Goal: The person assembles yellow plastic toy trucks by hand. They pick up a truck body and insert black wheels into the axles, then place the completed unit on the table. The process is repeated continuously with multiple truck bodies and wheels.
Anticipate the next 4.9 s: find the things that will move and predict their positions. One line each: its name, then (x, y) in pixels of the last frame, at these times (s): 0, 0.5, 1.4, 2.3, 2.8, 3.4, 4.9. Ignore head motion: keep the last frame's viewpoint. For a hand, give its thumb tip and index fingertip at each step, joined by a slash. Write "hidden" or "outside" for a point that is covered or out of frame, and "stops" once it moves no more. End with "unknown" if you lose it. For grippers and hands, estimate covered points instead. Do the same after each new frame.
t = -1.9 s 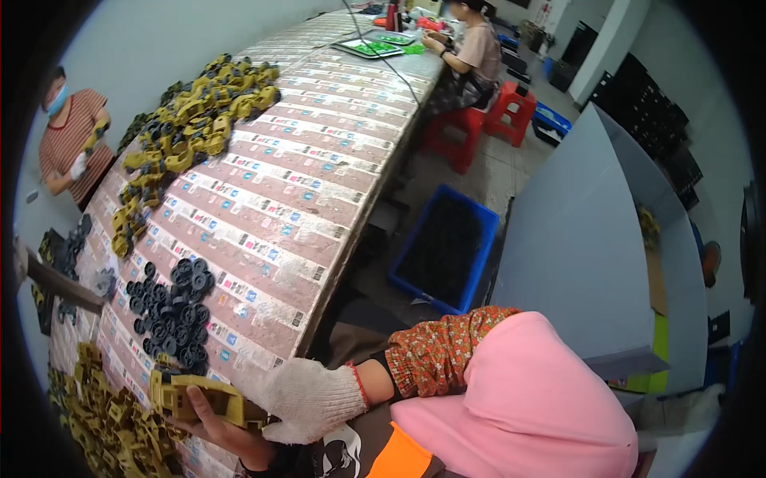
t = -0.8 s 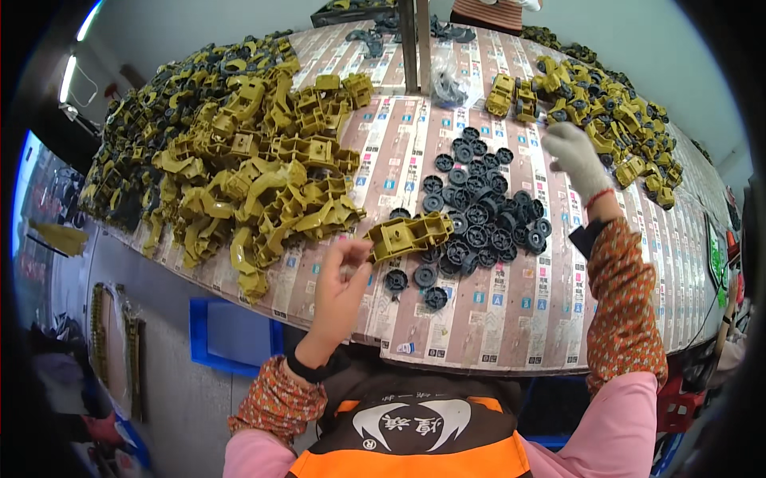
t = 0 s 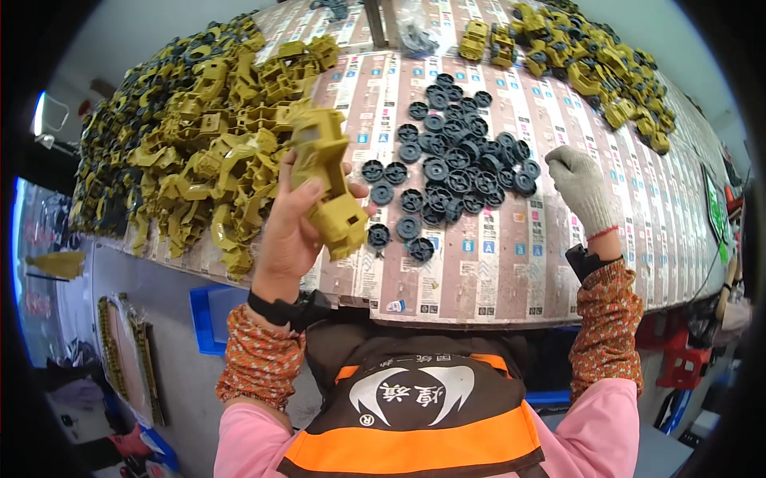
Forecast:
yellow toy truck body: (326, 182) (394, 250) (430, 291) (413, 273) (405, 264) (402, 257) (327, 288)
black plastic wheel: (524, 183) (528, 182) (458, 261) (432, 233) (413, 217) (409, 220) hidden
black plastic wheel: (506, 178) (506, 178) (506, 178) (528, 185) (470, 258) (453, 290) hidden
left hand: (317, 183)/(326, 147) (376, 220)/(412, 209) (442, 278)/(429, 236) (418, 245)/(422, 240) (416, 246)/(410, 230) (414, 239)/(400, 221) (302, 262)/(324, 245)
right hand: (555, 162)/(550, 160) (526, 189)/(532, 169) (467, 272)/(464, 242) (527, 186)/(529, 171) (472, 266)/(461, 245) (453, 303)/(448, 273) (429, 253)/(444, 248)

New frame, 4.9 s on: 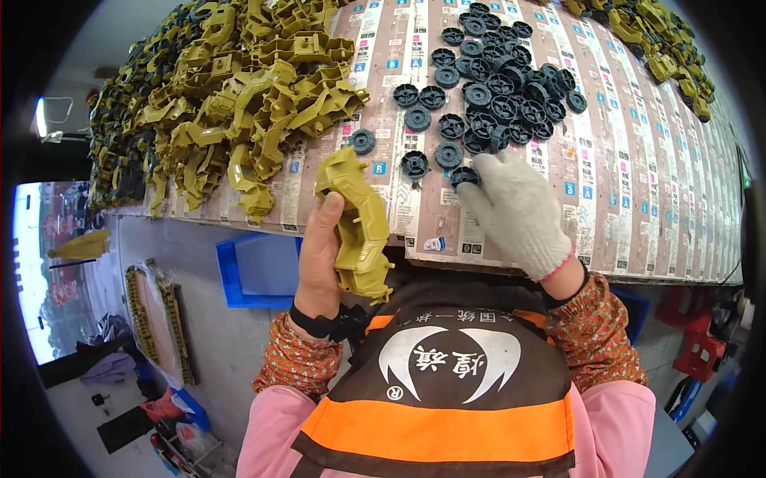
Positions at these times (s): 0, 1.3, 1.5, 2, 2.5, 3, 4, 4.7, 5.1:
yellow toy truck body: (357, 225) (440, 253) (435, 257) (391, 235) (398, 227) (403, 210) (441, 152) (654, 57) (659, 66)
black plastic wheel: hidden (422, 220) (417, 223) hidden hidden hidden (403, 116) hidden hidden
black plastic wheel: (464, 179) (470, 220) (462, 223) (400, 178) (406, 167) (412, 153) hidden hidden hidden
black plastic wheel: (448, 155) (448, 155) (448, 155) (450, 124) (451, 192) (450, 238) hidden hidden hidden
left hand: (328, 195)/(353, 177) (461, 249)/(433, 184) (456, 252)/(430, 188) (388, 199)/(368, 159) (379, 185)/(378, 154) (397, 172)/(379, 140) (458, 158)/(374, 99) (305, 114)/(295, 91) (337, 123)/(336, 90)
right hand: (472, 187)/(489, 182) (476, 230)/(474, 209) (470, 231)/(472, 209) (460, 168)/(444, 152) (462, 206)/(450, 184) (458, 247)/(442, 224) (452, 228)/(481, 152) (659, 29)/(653, 28) (585, 144)/(576, 120)

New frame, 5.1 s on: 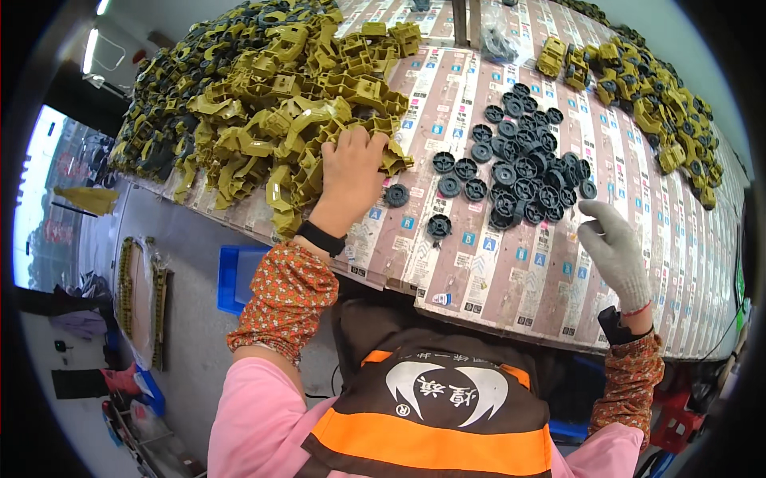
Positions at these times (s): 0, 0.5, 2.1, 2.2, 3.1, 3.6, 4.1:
yellow toy truck body: (377, 155) (390, 167) (430, 261) (434, 263) (446, 249) (444, 247) (428, 274)
black plastic wheel: (439, 226) (440, 225) hidden hidden (531, 20) (522, 101) (487, 240)
left hand: (377, 170)/(384, 141) (422, 176)/(381, 144) (423, 274)/(419, 273) (424, 276)/(424, 277) (431, 273)/(430, 253) (443, 240)/(420, 193) (441, 236)/(449, 226)
right hand: (587, 229)/(584, 207) (457, 235)/(460, 225) (464, 296)/(467, 280) (471, 295)/(474, 279) (521, 23)/(527, 23) (490, 180)/(493, 183) (491, 241)/(481, 228)

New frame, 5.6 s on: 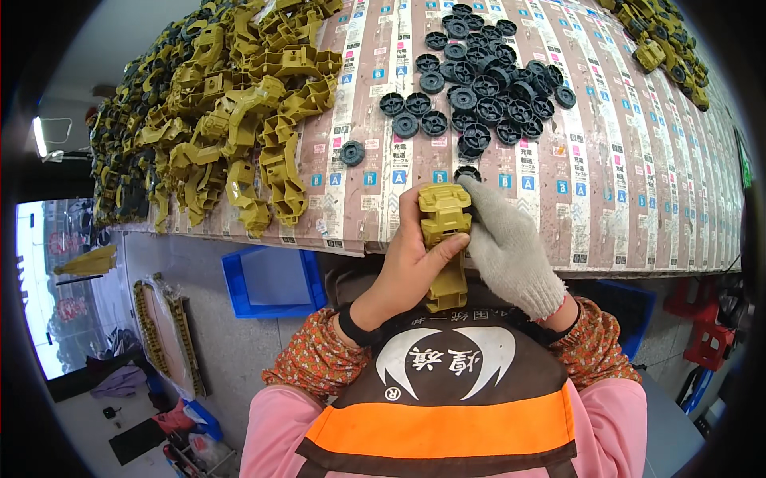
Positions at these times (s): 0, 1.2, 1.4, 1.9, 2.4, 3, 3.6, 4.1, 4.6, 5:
yellow toy truck body: (444, 245) (395, 211) (403, 207) (398, 207) (447, 218) (399, 204) (406, 228) (433, 234) (441, 239) (435, 247)
black plastic wheel: (470, 215) (385, 150) (393, 147) (393, 149) hidden hidden hidden hidden hidden hidden
black plastic wheel: (470, 147) (471, 194) (454, 221) (446, 234) hidden hidden hidden hidden hidden hidden
black plastic wheel: (467, 177) (467, 177) (467, 177) (467, 177) (467, 177) (467, 177) (464, 183) (464, 192) (474, 215) (468, 223)
left hand: (462, 236)/(435, 186) (384, 174)/(391, 163) (395, 171)/(388, 160) (406, 183)/(374, 155) (467, 225)/(433, 152) (381, 192)/(392, 166) (406, 201)/(411, 179) (454, 225)/(413, 170) (465, 245)/(426, 177) (463, 246)/(436, 181)
right hand: (477, 221)/(469, 181) (482, 199)/(476, 182) (465, 230)/(462, 206) (466, 257)/(452, 231) (497, 220)/(484, 181) (478, 230)/(474, 222) (466, 188)/(478, 179) (467, 206)/(466, 179) (485, 227)/(471, 199) (474, 225)/(477, 214)

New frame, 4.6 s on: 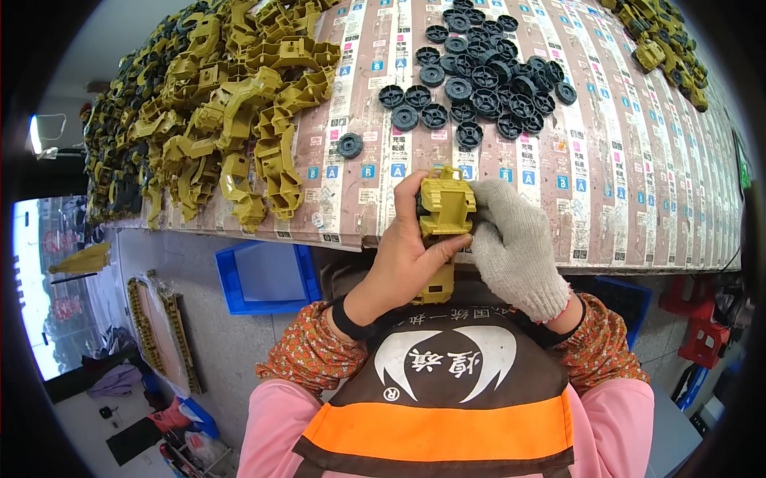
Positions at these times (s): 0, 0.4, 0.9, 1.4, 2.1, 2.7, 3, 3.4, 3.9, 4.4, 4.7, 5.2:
yellow toy truck body: (442, 233) (435, 241) (397, 204) (392, 191) (411, 176) (681, 40) hidden hidden hidden hidden hidden hidden
yellow toy truck body: hidden hidden hidden hidden hidden hidden (300, 91) (306, 81) (303, 46) (348, 155) (391, 206) (424, 218)
black plastic wheel: (475, 209) (468, 217) (408, 157) (391, 142) hidden hidden hidden hidden hidden hidden hidden hidden
black plastic wheel: (469, 135) (469, 135) (467, 134) (452, 214) hidden hidden hidden hidden hidden hidden hidden hidden
black plastic wheel: hidden hidden hidden (453, 109) (453, 109) (453, 109) (453, 109) (453, 109) (429, 109) (455, 150) (452, 156) (458, 170)
left hand: (466, 240)/(427, 170) (464, 240)/(436, 174) (407, 179)/(382, 150) (393, 162)/(372, 145) (438, 170)/(351, 133) (327, 126)/(321, 107) (322, 106)/(315, 76) (326, 89)/(324, 72) (312, 50)/(288, 34) (317, 113)/(365, 103) (377, 160)/(410, 156) (434, 194)/(413, 152)
right hand: (486, 221)/(472, 193) (476, 220)/(477, 208) (467, 133)/(483, 124) (456, 228)/(457, 194) (455, 253)/(466, 194) unknown

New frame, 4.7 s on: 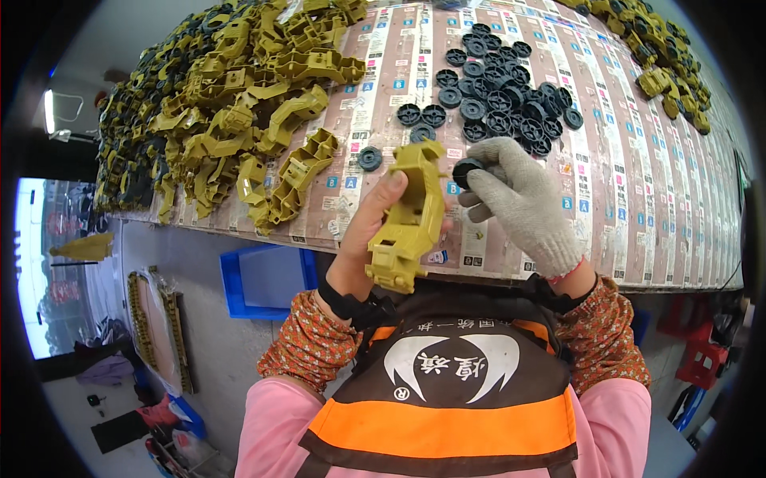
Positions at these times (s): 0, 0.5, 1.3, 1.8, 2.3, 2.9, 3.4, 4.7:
yellow toy truck body: (407, 217) (437, 230) (458, 250) (457, 247) (425, 227) (418, 210) (420, 211) (494, 184)
black plastic wheel: (468, 173) (472, 187) (490, 221) (488, 222) (446, 182) (424, 165) (423, 165) hidden
black plastic wheel: hidden (520, 149) (520, 149) (520, 149) (520, 150) (470, 233) (473, 238) hidden
left hand: (397, 173)/(426, 172) (447, 208)/(428, 169) (476, 249)/(459, 177) (476, 239)/(459, 171) (422, 198)/(439, 192) (425, 183)/(421, 176) (427, 186)/(418, 176) (439, 198)/(446, 145)
right hand: (473, 172)/(471, 164) (475, 199)/(473, 176) (497, 230)/(494, 218) (498, 224)/(490, 216) (531, 150)/(529, 141) (474, 243)/(474, 216) (478, 250)/(473, 220) (526, 214)/(526, 209)

